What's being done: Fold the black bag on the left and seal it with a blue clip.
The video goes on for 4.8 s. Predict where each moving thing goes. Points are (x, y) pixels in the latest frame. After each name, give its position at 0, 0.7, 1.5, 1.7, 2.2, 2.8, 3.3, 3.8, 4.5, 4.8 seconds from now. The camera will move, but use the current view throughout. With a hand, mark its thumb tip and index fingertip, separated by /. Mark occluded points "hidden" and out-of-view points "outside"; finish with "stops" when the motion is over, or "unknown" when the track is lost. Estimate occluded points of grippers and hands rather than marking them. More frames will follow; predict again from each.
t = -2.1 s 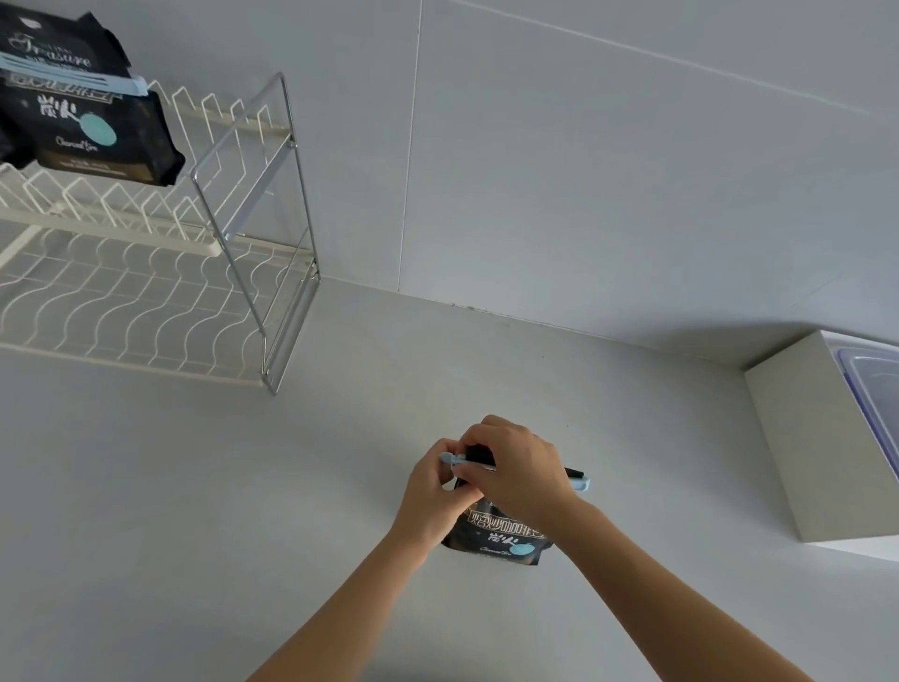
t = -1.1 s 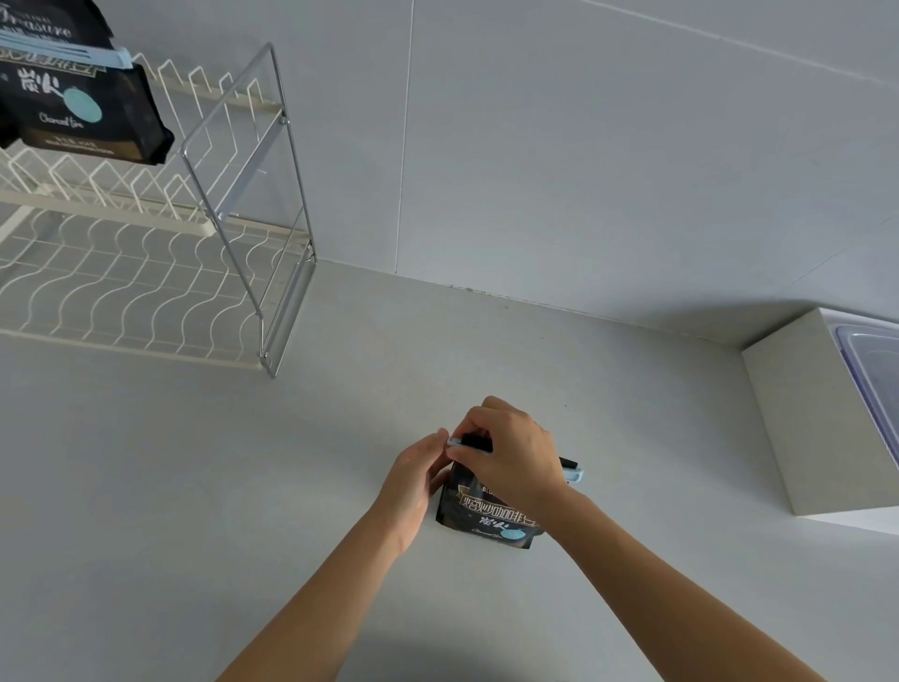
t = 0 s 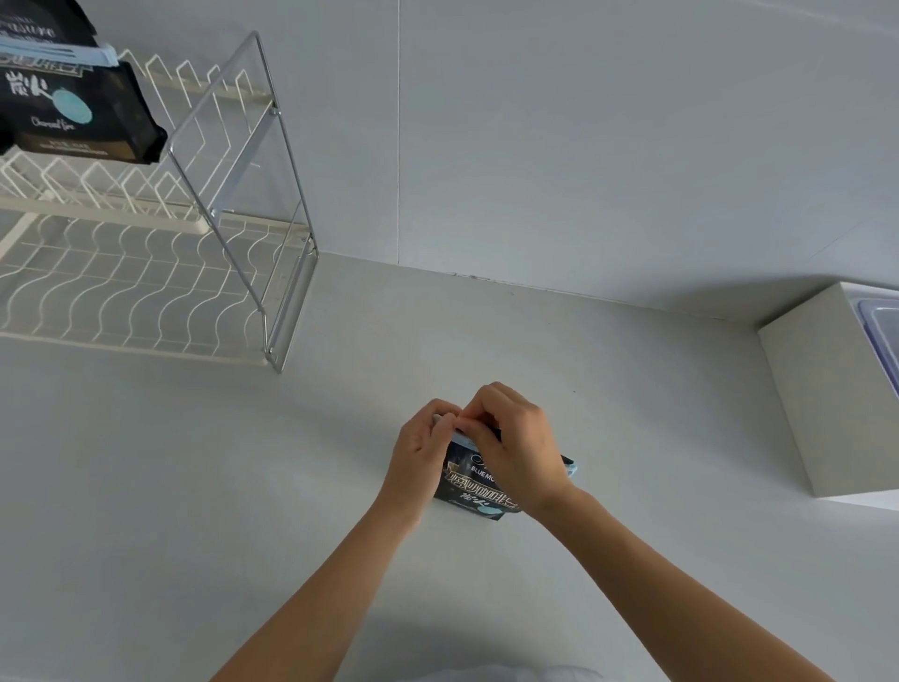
small black coffee bag: (475, 478) (475, 482) (509, 489) (508, 496) (501, 493) (494, 497) (498, 503) (479, 489) (479, 491) (480, 505)
light blue sealing clip: (468, 443) (456, 446) (511, 452) (525, 460) (531, 464) (530, 463) (511, 461) (491, 460) (480, 462) (485, 465)
left hand: (458, 415)/(467, 428) (444, 418)/(457, 430) (523, 451)/(513, 437) (550, 461)/(539, 433) (535, 451)/(529, 452) (549, 458)/(522, 444) (542, 462)/(508, 466) (473, 455)/(467, 444) (471, 446)/(467, 448) (468, 441)/(472, 449)
right hand: (461, 416)/(471, 427) (441, 430)/(460, 432) (540, 456)/(533, 445) (555, 449)/(554, 436) (551, 442)/(539, 443) (540, 436)/(531, 433) (535, 439)/(518, 450) (527, 420)/(512, 428) (492, 438)/(491, 446) (505, 446)/(500, 455)

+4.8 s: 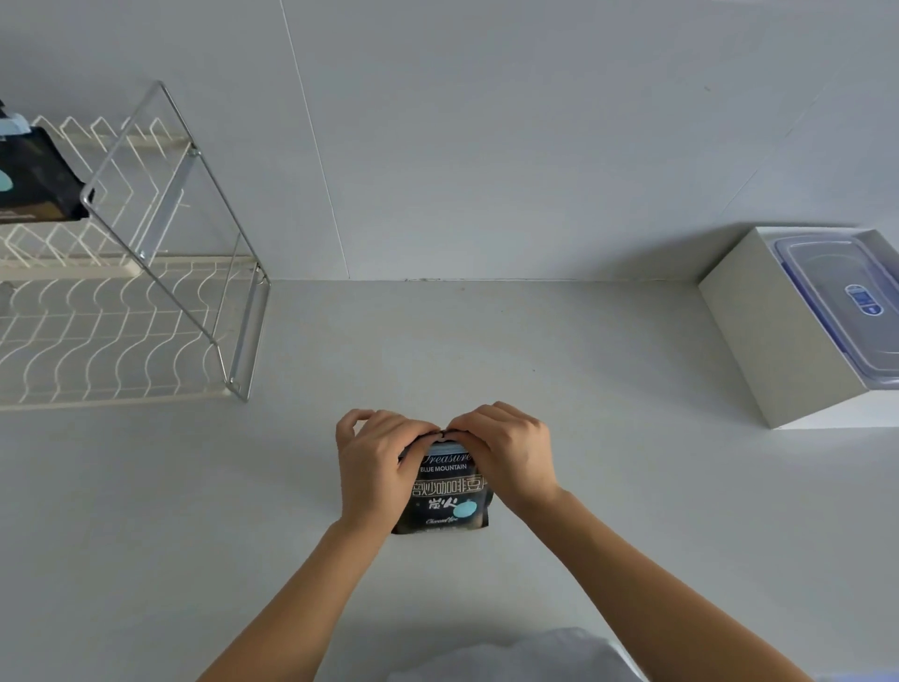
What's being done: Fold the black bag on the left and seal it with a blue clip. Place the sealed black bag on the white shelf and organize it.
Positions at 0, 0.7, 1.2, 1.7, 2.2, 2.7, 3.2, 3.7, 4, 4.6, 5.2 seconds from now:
small black coffee bag: (444, 487) (446, 507) (456, 497) (453, 494) (453, 502) (450, 443) (448, 405) (430, 376) (357, 410) outside (2, 105)
light blue sealing clip: (444, 449) (443, 471) (451, 450) (453, 459) (454, 468) (451, 430) (446, 373) (417, 320) (328, 343) outside outside
left hand: (425, 430)/(431, 437) (429, 458)/(425, 460) (437, 429)/(428, 437) (417, 453)/(420, 445) (416, 448)/(414, 453) (411, 429)/(416, 419) (426, 424)/(407, 388) (386, 382)/(360, 352) (295, 430)/(260, 397) outside outside
right hand: (459, 427)/(456, 437) (458, 449)/(457, 452) (461, 420)/(462, 425) (484, 446)/(486, 445) (488, 443)/(490, 451) (485, 429)/(481, 420) (471, 425)/(484, 389) (466, 378)/(482, 337) (402, 403)/(415, 346) outside (29, 123)/(55, 58)

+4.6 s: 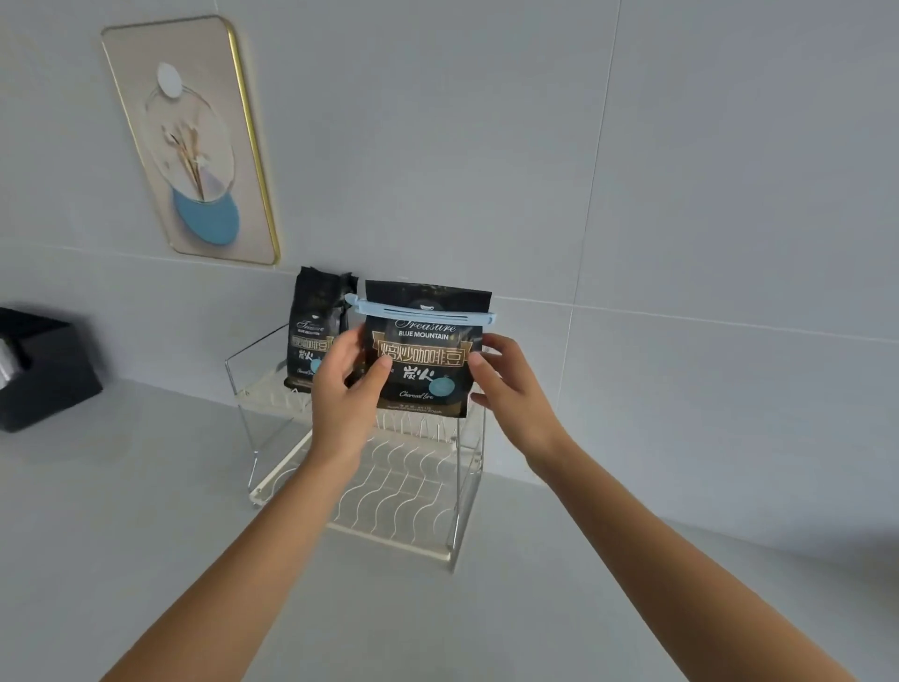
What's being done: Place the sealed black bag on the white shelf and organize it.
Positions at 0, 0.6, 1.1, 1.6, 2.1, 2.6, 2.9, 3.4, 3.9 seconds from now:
small black coffee bag: (423, 353) (433, 355) (437, 363) (436, 363) (437, 362) (430, 364) (438, 370) stops
light blue sealing clip: (421, 314) (431, 330) (437, 335) (438, 336) (439, 337) (430, 337) (441, 342) stops
left hand: (391, 355)/(378, 320) (410, 362)/(402, 344) (412, 363)/(408, 346) (406, 374)/(405, 348) (386, 387)/(389, 334) (381, 358)/(371, 340) (385, 351)/(372, 338) (382, 351)/(370, 329) (396, 337)/(375, 302)
right hand: (473, 356)/(474, 338) (442, 365)/(466, 340) (444, 375)/(470, 338) (442, 382)/(467, 348) (441, 380)/(470, 351) (440, 380)/(462, 354) (454, 383)/(470, 357) (450, 365)/(469, 345) (449, 360)/(478, 335)

